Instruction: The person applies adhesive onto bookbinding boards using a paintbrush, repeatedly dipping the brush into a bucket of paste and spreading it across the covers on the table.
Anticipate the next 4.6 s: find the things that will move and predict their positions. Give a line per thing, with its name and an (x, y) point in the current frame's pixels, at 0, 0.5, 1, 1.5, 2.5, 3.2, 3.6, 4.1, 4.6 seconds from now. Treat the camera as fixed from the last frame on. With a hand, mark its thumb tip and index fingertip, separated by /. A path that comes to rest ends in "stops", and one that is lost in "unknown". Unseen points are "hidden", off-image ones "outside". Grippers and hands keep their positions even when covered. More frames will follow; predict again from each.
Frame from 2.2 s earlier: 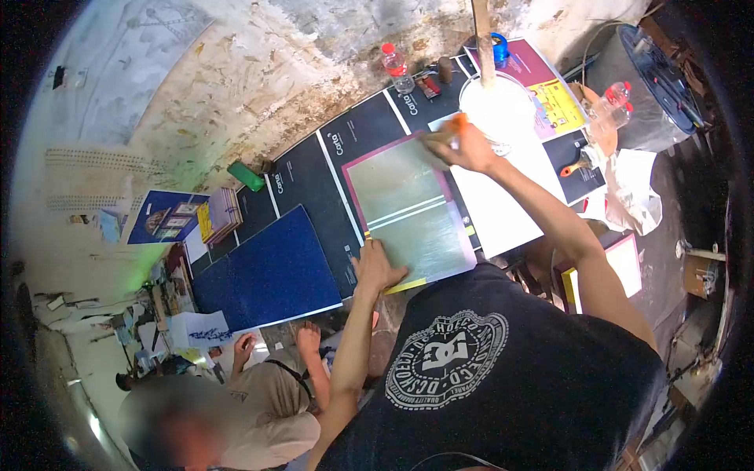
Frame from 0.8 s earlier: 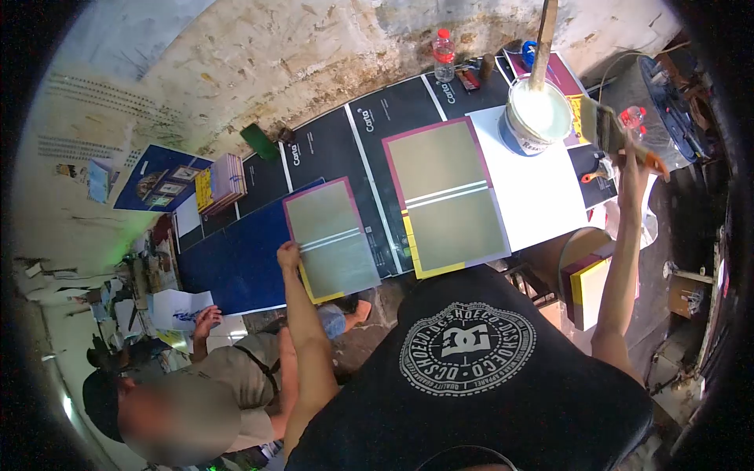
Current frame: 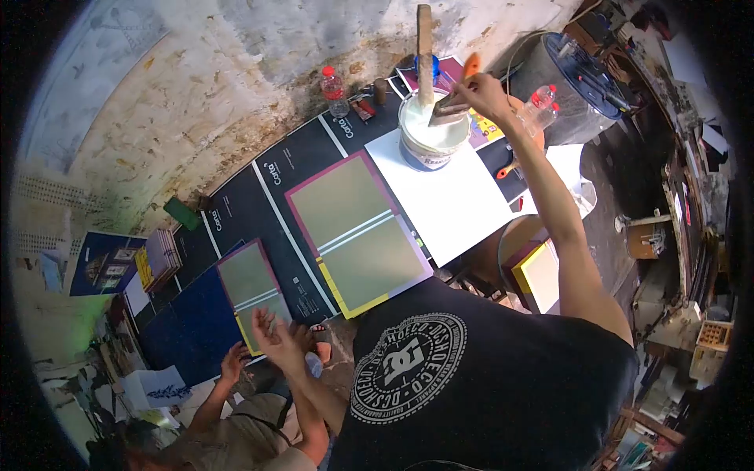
wide paintbrush with orange handle: (457, 97) (427, 91) (375, 165) (449, 103) (378, 245) (401, 258) (409, 250) (338, 211) (339, 164)
left hand: (278, 318)/(256, 307) (328, 296)/(303, 277) (365, 308)/(328, 273) (346, 293)/(341, 294) (365, 312)/(336, 286) (361, 327)/(349, 302) (359, 323)/(350, 302) (362, 312)/(327, 270) (363, 310)/(328, 268)
right hand: (453, 85)/(461, 89) (414, 89)/(425, 85) (362, 165)/(378, 163) (441, 96)/(456, 101) (367, 247)/(373, 231) (386, 264)/(398, 267) (399, 257)/(405, 250) (333, 225)/(336, 207) (336, 171)/(338, 165)

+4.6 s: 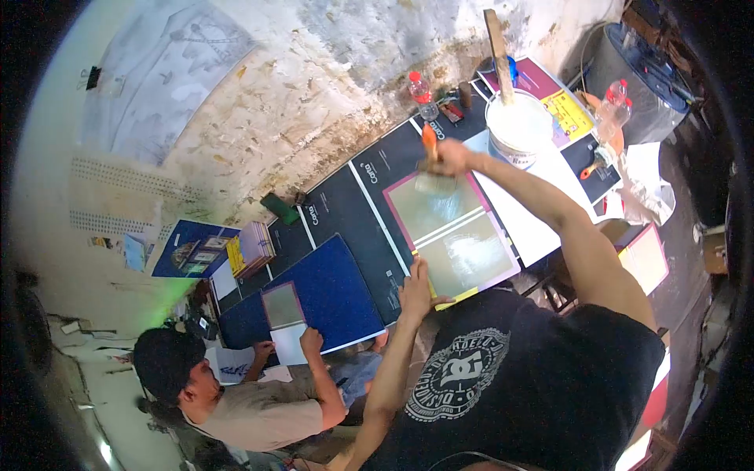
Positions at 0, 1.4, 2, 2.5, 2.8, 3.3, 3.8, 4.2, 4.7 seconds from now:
wide paintbrush with orange handle: (434, 162) (518, 196) (485, 260) (476, 237) (518, 147) (423, 119) (366, 158) (367, 184) (398, 157)
left hand: (451, 303)/(422, 261) (451, 302)/(419, 262) (450, 311)/(420, 262) (449, 309)/(419, 260) (454, 280)/(422, 251) (502, 251)/(480, 251) (498, 253)/(477, 252) stops
right hand: (431, 169)/(432, 163) (501, 202)/(510, 209) (472, 267)/(484, 267) (471, 245)/(473, 238) (509, 153)/(512, 148) (425, 130)/(430, 124) (369, 171)/(372, 167) (379, 202)/(381, 196) (400, 165)/(398, 157)

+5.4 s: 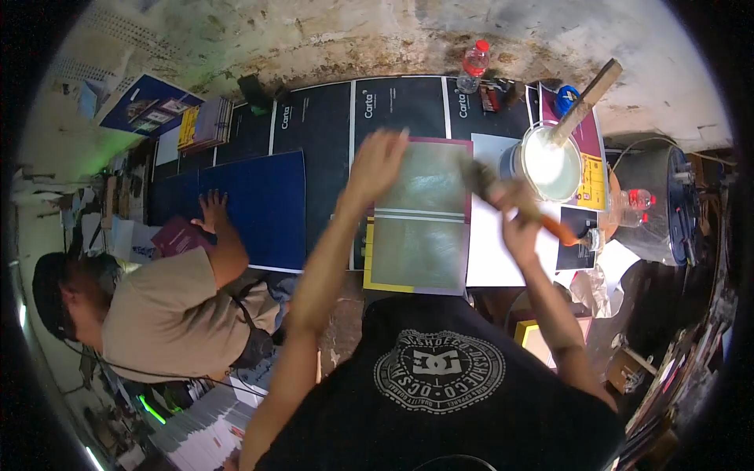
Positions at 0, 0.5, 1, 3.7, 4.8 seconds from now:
wide paintbrush with orange handle: (511, 198) (347, 214) (378, 198) (382, 334) (406, 228)
left hand: (406, 136)/(403, 146) (461, 142)/(449, 142) (457, 148)/(443, 145) (428, 165)/(433, 149) (376, 282)/(370, 248)
right hand: (494, 195)/(494, 193) (356, 220)/(343, 201) (379, 210)/(377, 194) (380, 340)/(379, 328) (398, 221)/(410, 229)

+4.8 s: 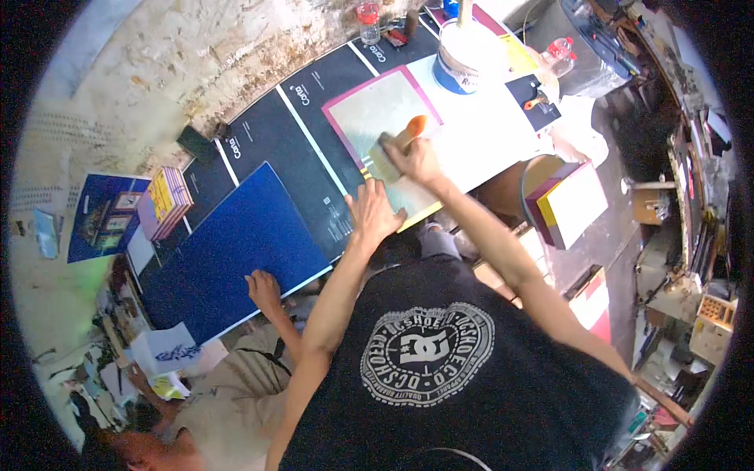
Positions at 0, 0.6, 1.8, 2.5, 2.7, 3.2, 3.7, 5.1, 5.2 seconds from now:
wide paintbrush with orange handle: (398, 146) (501, 156) (453, 100) (581, 166) (567, 160) (575, 120) (517, 21) (457, 18) (426, 38)
book cover board with pink and yellow edges: (398, 141) (398, 141) (398, 141) (395, 146) (370, 156) (284, 229) (219, 275) stops
left hand: (402, 212)/(378, 186) (406, 209)/(384, 184) (405, 183)/(374, 155) (357, 154)/(344, 157) (328, 169)/(324, 169) (248, 240)/(245, 240) (249, 244)/(239, 243) (390, 203)/(368, 188) (404, 198)/(377, 174)
right hand: (389, 142)/(402, 147) (497, 145)/(500, 158) (447, 95)/(452, 104) (585, 156)/(583, 159) (571, 148)/(569, 151) (581, 124)/(576, 119) (521, 14)/(524, 18) (455, 27)/(452, 10) (432, 51)/(420, 29)

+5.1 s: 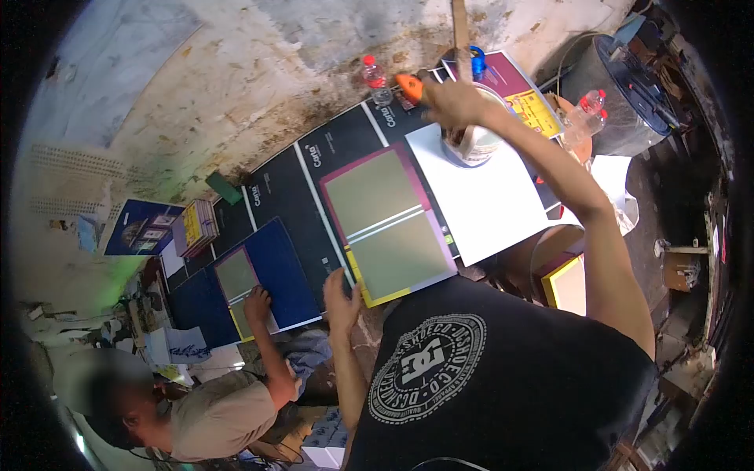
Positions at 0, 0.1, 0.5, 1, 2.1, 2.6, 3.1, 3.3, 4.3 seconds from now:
wide paintbrush with orange handle: (434, 101) (400, 127) (408, 172) (531, 265) (579, 311) (393, 231) (361, 185) (407, 147) (406, 149)
left hand: (358, 286)/(342, 270) (372, 283)/(350, 258) (378, 297)/(353, 259) (321, 200)/(338, 203) (346, 278)/(365, 269) (391, 302)/(358, 262) stops
right hand: (428, 114)/(429, 90) (406, 142)/(394, 117) (399, 168)/(410, 181) (543, 265)/(539, 242) (590, 318)/(590, 297) (382, 238)/(395, 234) (356, 193)/(370, 189) (398, 148)/(406, 144) (392, 160)/(404, 155)

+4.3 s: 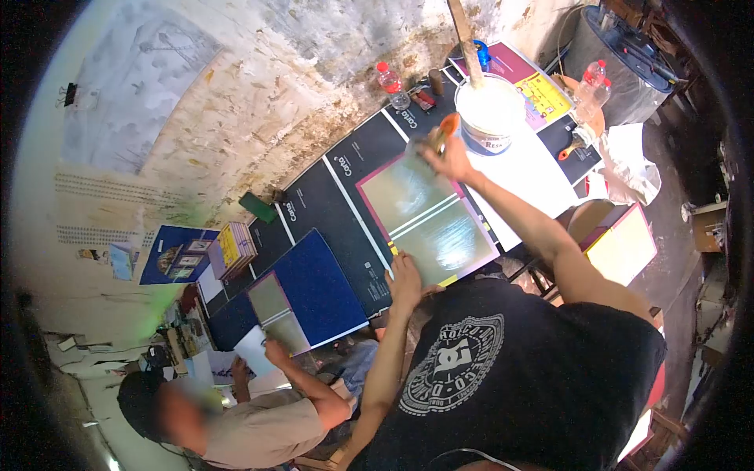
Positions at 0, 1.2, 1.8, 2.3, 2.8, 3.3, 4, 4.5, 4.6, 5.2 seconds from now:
wide paintbrush with orange handle: (434, 141) (507, 214) (526, 237) (575, 216) (424, 174) (383, 170) (332, 172) (341, 171) (376, 178) (381, 121)
left hand: (440, 290)/(407, 255) (431, 298)/(404, 259) (428, 296)/(405, 257) (426, 288)/(400, 256) (486, 237)/(461, 233) stops
right hand: (422, 152)/(432, 147) (496, 210)/(505, 211) (511, 234)/(521, 239) (570, 207)/(579, 208) (425, 183)/(424, 177) (378, 165)/(382, 162) (339, 180)/(341, 170) (351, 183)/(352, 172) (370, 179)/(370, 167) (382, 129)/(386, 120)

